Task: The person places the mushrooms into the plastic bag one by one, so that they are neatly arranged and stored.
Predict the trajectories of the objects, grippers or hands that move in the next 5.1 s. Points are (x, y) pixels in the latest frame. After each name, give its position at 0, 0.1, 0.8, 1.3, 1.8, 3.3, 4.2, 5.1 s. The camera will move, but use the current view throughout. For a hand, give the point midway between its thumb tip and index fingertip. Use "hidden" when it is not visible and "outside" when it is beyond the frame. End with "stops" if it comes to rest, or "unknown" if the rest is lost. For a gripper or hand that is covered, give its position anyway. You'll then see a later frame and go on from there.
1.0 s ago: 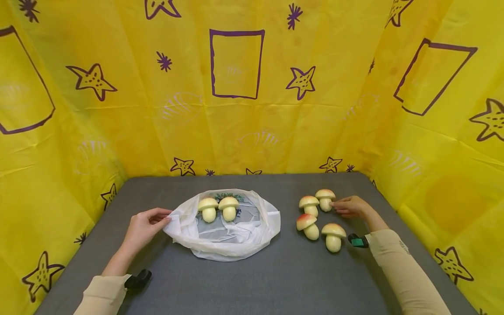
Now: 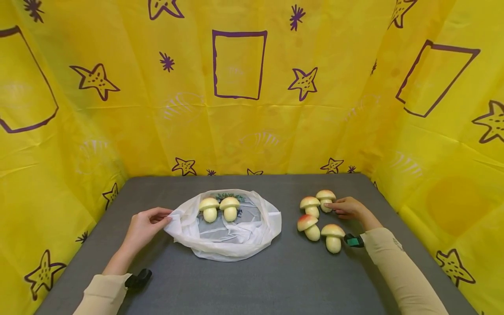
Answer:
cream mushroom with orange-tinted cap: (326, 200) (326, 200) (329, 200) (333, 200) (333, 198) (304, 192) (286, 193) (271, 194)
right hand: (329, 206) (329, 206) (333, 208) (336, 207) (336, 205) (309, 198) (291, 199) (273, 200)

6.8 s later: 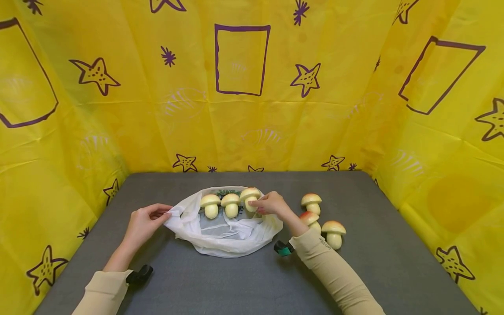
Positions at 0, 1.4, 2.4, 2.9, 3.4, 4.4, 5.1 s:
right hand: (249, 208) (251, 214) (251, 214) (251, 214) (260, 208) (289, 206) (311, 210)

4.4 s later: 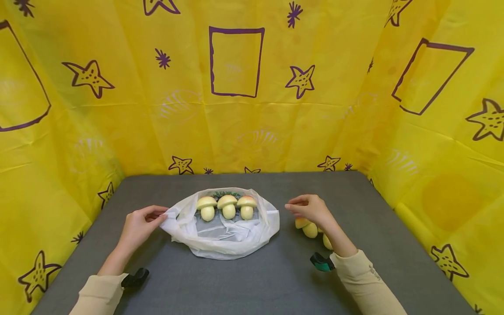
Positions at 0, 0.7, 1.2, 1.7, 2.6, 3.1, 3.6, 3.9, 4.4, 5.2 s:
cream mushroom with orange-tinted cap: (328, 241) (328, 241) (328, 241) (328, 241) (328, 241) (330, 234) (329, 233) (330, 232) (334, 226) (327, 215)
right hand: (285, 206) (307, 210) (322, 216) (336, 222) (343, 244) (335, 243) (334, 241) (334, 240) (338, 234) (329, 224)

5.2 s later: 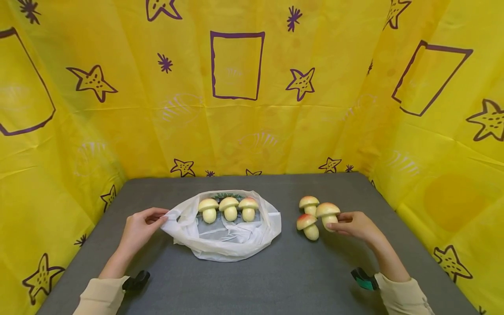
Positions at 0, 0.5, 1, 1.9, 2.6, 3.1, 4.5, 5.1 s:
cream mushroom with orange-tinted cap: (328, 215) (314, 209) (297, 206) (266, 206) (241, 207) (229, 209) (211, 227) (210, 229)
right hand: (330, 225) (315, 217) (298, 217) (267, 218) (241, 221) (228, 223) (210, 241) (208, 242)

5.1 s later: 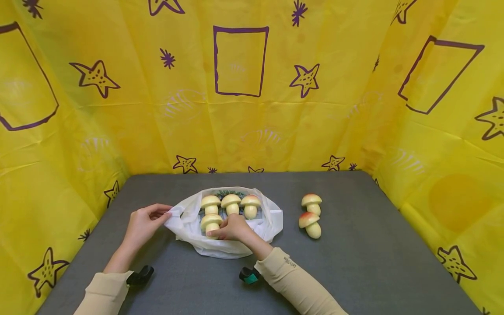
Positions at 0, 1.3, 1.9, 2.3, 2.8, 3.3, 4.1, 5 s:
right hand: (210, 239) (211, 240) (225, 229) (237, 223) (257, 217) (279, 213) (304, 212) (319, 225)

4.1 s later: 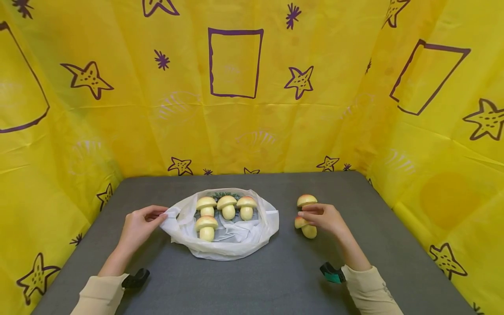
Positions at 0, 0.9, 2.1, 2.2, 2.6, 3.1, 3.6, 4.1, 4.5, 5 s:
cream mushroom with red-topped cap: (306, 227) (306, 227) (304, 226) (304, 226) (303, 225) (302, 222) (302, 219) (297, 216) (291, 214) (281, 213)
right hand: (299, 213) (314, 225) (306, 232) (306, 232) (304, 233) (303, 231) (303, 227) (299, 223) (291, 223) (282, 223)

